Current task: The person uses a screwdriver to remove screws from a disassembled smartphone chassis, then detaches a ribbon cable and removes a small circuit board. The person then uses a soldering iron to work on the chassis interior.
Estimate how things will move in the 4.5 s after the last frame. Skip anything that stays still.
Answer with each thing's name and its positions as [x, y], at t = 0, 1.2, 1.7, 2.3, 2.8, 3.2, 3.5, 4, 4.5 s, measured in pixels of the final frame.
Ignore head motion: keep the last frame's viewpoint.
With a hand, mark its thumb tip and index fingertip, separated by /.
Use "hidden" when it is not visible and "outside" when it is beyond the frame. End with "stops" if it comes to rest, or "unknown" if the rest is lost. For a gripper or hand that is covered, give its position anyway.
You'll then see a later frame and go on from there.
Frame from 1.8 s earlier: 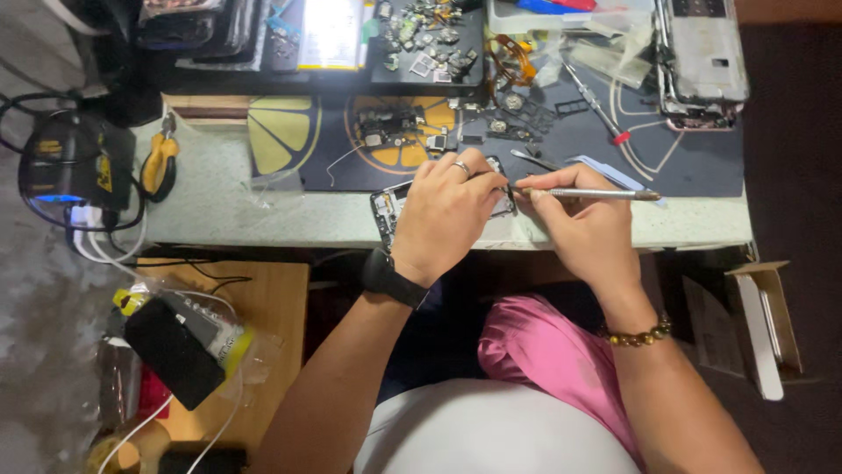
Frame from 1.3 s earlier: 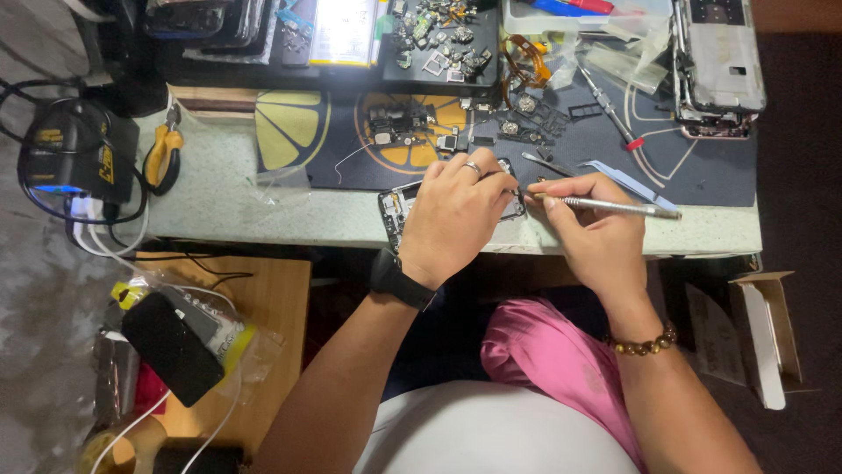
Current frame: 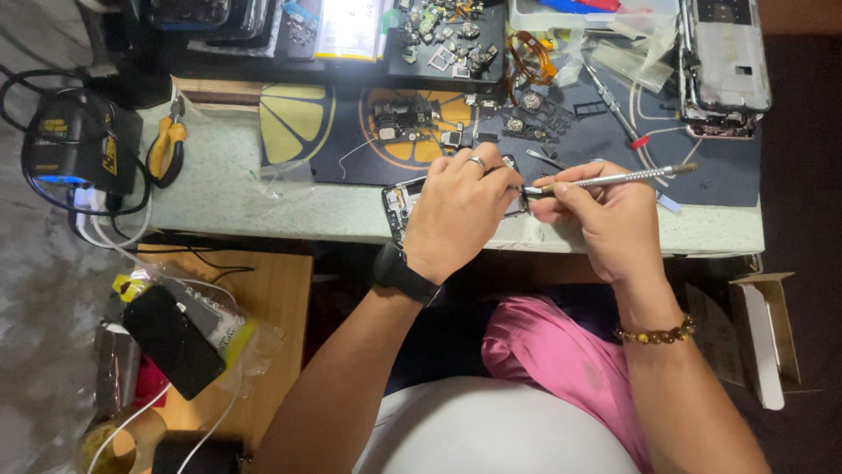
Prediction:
silver metal precision knife tool: [610, 179] [612, 196] [602, 221] [612, 183] [609, 185] [612, 192] [610, 192] [612, 194] [603, 194]
right hand: [560, 180]/[559, 178] [560, 188]/[559, 186] [552, 204]/[553, 197] [566, 177]/[565, 181] [561, 181]/[562, 181] [557, 186]/[561, 186] [557, 186]/[558, 187] [557, 185]/[559, 187] [551, 185]/[551, 183]

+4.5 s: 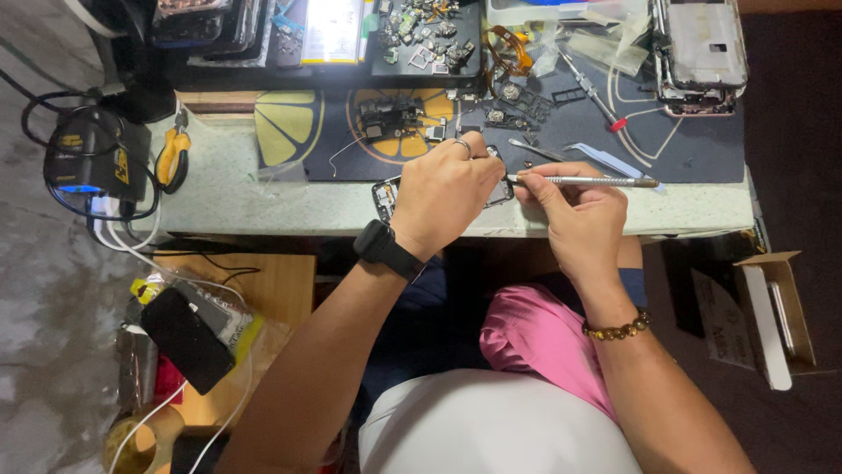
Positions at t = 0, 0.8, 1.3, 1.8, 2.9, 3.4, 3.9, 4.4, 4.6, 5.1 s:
disassembled smartphone chassis: [443, 190] [439, 194] [442, 196] [442, 196] [448, 198] [455, 196] [461, 196] stops
silver metal precision knife tool: [583, 180] hidden hidden hidden [590, 245] [573, 256] [579, 243] [586, 246] [582, 247] [577, 251]
left hand: [496, 172]/[495, 177] [495, 170]/[488, 173] [484, 152]/[481, 149] [449, 45]/[444, 54] [457, 232]/[449, 184] [458, 235]/[456, 187] [454, 233]/[461, 177] stops
right hand: [532, 175]/[532, 174] [636, 367]/[615, 356] [701, 459]/[684, 422] [729, 421]/[723, 356] [547, 230]/[550, 216] [530, 239]/[532, 227] [536, 236]/[537, 225] [540, 236]/[545, 231] [538, 236]/[540, 231] [535, 237]/[537, 234]

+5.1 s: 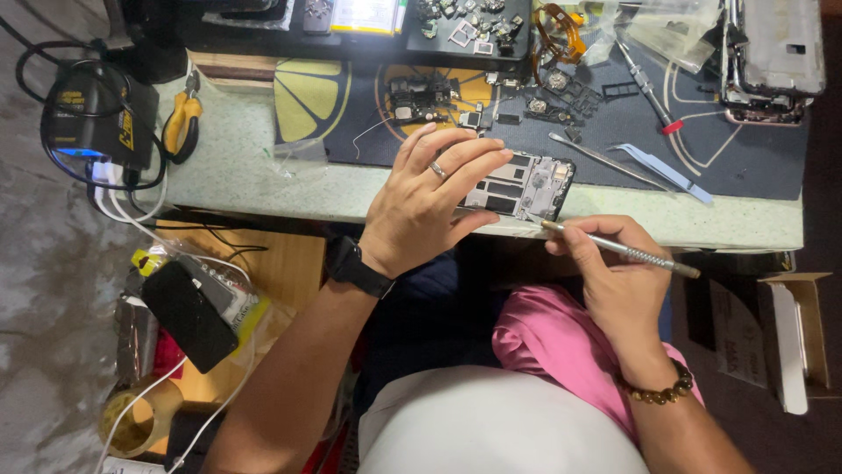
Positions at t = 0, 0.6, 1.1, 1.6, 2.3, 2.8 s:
silver metal precision knife tool: [617, 248] [602, 256] [606, 245] [606, 249] [607, 248] [603, 261]

